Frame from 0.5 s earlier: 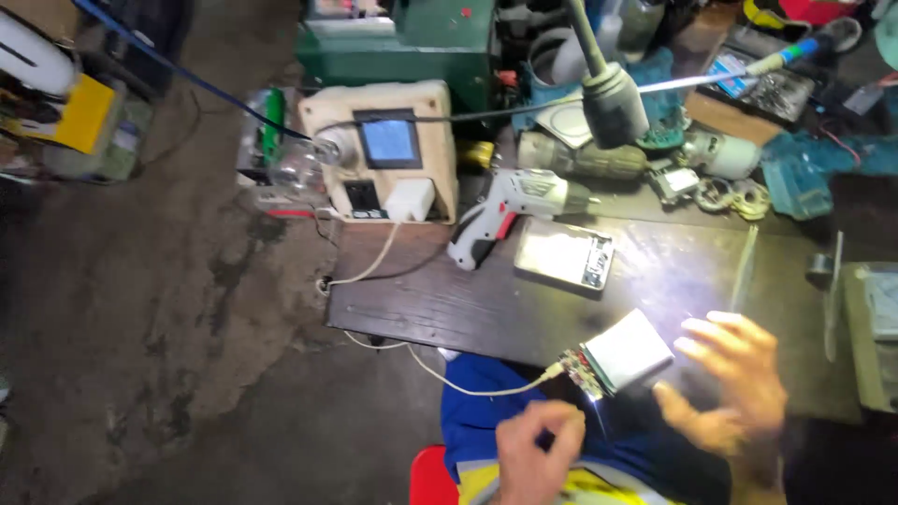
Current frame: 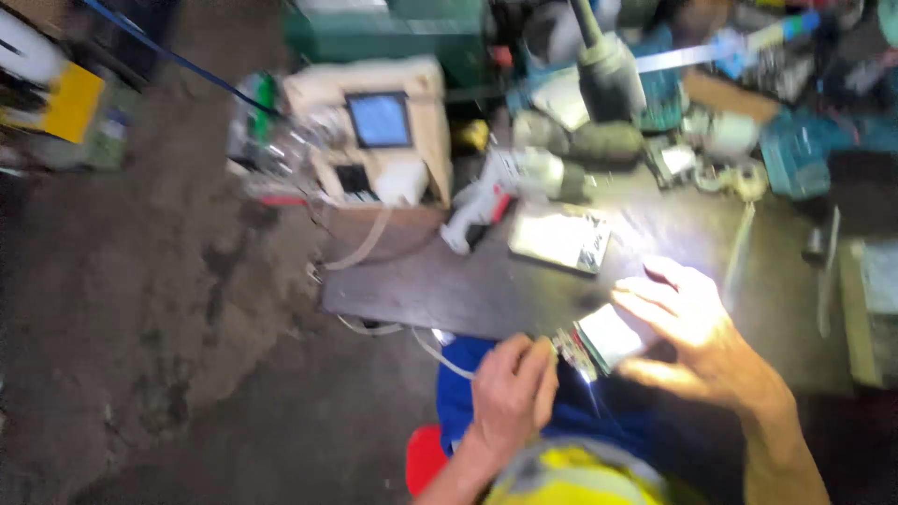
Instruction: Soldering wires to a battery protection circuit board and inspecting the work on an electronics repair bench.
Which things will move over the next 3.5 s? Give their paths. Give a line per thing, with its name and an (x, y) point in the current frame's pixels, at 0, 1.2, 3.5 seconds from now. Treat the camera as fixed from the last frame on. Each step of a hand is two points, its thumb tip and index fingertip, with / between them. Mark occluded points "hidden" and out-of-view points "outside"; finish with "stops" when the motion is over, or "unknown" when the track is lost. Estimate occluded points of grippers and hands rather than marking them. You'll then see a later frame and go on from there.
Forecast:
white USB charging cable: (369, 331) (344, 324) (287, 302)
left hand: (548, 360)/(546, 343) (471, 305)/(474, 294) (390, 330)/(381, 305)

